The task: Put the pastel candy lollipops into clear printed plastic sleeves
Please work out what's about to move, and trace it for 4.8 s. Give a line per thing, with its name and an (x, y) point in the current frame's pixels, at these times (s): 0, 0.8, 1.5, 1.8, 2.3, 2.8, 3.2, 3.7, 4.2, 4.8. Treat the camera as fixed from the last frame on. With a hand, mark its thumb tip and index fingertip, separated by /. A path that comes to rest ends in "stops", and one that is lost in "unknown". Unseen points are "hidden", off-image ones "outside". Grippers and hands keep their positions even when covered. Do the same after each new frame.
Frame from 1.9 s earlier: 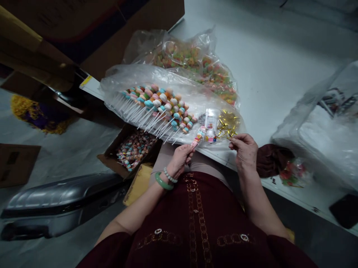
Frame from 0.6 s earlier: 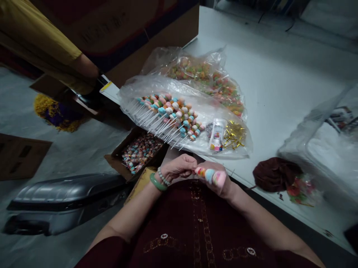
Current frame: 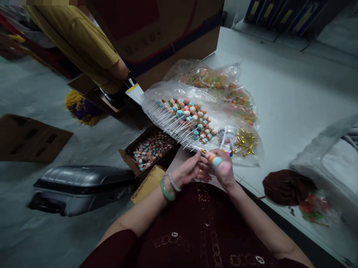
clear printed plastic sleeve: (227, 139) (229, 139) (214, 153) (207, 155) (182, 153) (193, 148) (205, 143) (202, 145) (182, 137) (189, 138)
pastel candy lollipop: hidden hidden hidden hidden (209, 140) (218, 143) (216, 156) (212, 157) (204, 153) (209, 152)
left hand: (203, 152)/(207, 164) (161, 155)/(155, 145) (221, 156)/(218, 157) (212, 154)/(210, 158) (185, 149)/(183, 153) (195, 147)/(195, 148) (209, 142)/(210, 141) (207, 147)/(207, 146) (185, 135)/(184, 138) (190, 139)/(190, 141)
right hand: (206, 157)/(208, 162) (228, 145)/(231, 146) (219, 157)/(217, 153) (211, 158)/(213, 161) (202, 150)/(202, 152) (223, 152)/(224, 155) (226, 164)/(226, 167) (219, 164)/(218, 166) (213, 163)/(212, 165) (220, 165)/(218, 166)

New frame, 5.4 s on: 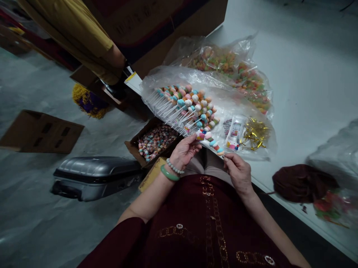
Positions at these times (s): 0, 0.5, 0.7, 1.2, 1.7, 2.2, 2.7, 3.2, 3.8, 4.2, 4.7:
clear printed plastic sleeve: (192, 132) (192, 131) (192, 131) (188, 130) (194, 133) (192, 131) (194, 130) (212, 145) (210, 145) (208, 141) (207, 141)
pastel candy lollipop: (213, 144) (211, 145) (212, 147) (214, 144) (216, 142) (218, 141) (216, 143) (228, 131) (224, 131) (218, 130) (219, 131)
left hand: (197, 133)/(199, 135) (197, 131)/(199, 135) (197, 134)/(198, 134) (195, 131)/(196, 135) (201, 135)/(206, 138) (197, 132)/(200, 138) (197, 131)/(201, 139) (216, 148)/(217, 153) (211, 137)/(211, 142) (215, 140)/(211, 144) (214, 141)/(212, 144)
right hand: (224, 158)/(221, 158) (224, 162)/(219, 159) (225, 160)/(221, 158) (225, 157)/(224, 157) (225, 158)/(223, 156) (227, 156)/(226, 156) (225, 157)/(225, 156) (223, 146)/(224, 148) (217, 144)/(221, 148) (212, 148)/(215, 146) (215, 142)/(217, 149)

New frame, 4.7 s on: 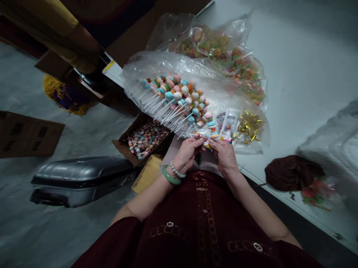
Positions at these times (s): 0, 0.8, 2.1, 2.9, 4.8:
clear printed plastic sleeve: (200, 138) (191, 129) (189, 135) (187, 132) (193, 135)
pastel candy lollipop: (212, 127) hidden (207, 147) (202, 145) hidden
left hand: (207, 138)/(206, 141) (190, 128)/(193, 129) (194, 133)/(193, 134) (192, 132)/(191, 134) (199, 139)/(202, 144)

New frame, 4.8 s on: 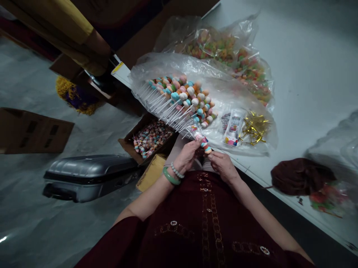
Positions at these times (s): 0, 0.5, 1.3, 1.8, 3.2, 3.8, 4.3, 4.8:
clear printed plastic sleeve: (197, 135) (191, 135) (192, 134) (192, 135) (192, 135) (192, 134) (193, 132) (191, 137)
left hand: (204, 139)/(206, 144) (199, 131)/(197, 134) (196, 133)/(198, 134) (197, 134)/(195, 133) (197, 136)/(197, 134) (199, 134)/(197, 132) (196, 133)/(199, 135) (196, 135)/(196, 146)

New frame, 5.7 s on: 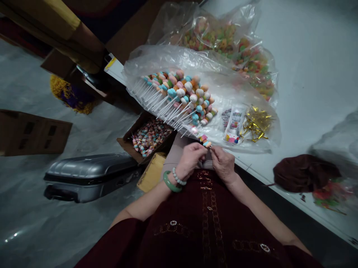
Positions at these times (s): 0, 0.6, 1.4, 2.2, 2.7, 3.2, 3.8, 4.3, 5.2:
clear printed plastic sleeve: (197, 134) (194, 136) (199, 136) (195, 136) (195, 140) (198, 138) (194, 130) (197, 129) (216, 136)
pastel candy lollipop: (204, 139) (201, 143) (204, 144) (203, 144) (202, 144) (205, 142) (201, 138) (202, 138) (221, 147)
left hand: (210, 148)/(204, 152) (198, 131)/(202, 135) (199, 132)/(204, 133) (203, 134)/(198, 132) (200, 135)/(201, 137) (204, 133)/(203, 136) (199, 128)/(202, 132) (206, 137)/(205, 136) (220, 143)/(216, 150)
right hand: (213, 152)/(208, 152) (208, 153)/(206, 155) (206, 148)/(206, 153) (207, 150)/(207, 151) (206, 148)/(206, 152) (207, 148)/(209, 146) (207, 147)/(207, 150) (208, 150)/(206, 152) (227, 160)/(225, 163)

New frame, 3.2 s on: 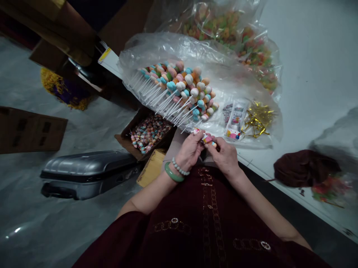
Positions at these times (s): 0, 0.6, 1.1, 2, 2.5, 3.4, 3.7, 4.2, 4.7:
clear printed plastic sleeve: (199, 134) (195, 126) (198, 125) (219, 131) (241, 139) (226, 126) (217, 121) (207, 117) (203, 118)
pastel candy lollipop: (206, 138) (202, 134) (203, 134) (223, 143) (242, 149) (230, 136) (222, 132) (217, 133) (213, 131)
left hand: (205, 129)/(205, 132) (201, 124)/(203, 128) (208, 132)/(206, 132) (223, 139)/(218, 146) (243, 155)/(229, 160) (231, 129)/(225, 125) (226, 117)/(224, 122) (219, 117)/(217, 121) (209, 113)/(209, 118)
right hand: (209, 144)/(210, 142) (208, 143)/(208, 146) (209, 146)/(207, 149) (229, 157)/(227, 159) (244, 160)/(237, 161) (233, 150)/(230, 153) (226, 147)/(224, 152) (222, 147)/(223, 151) (221, 146)/(221, 150)

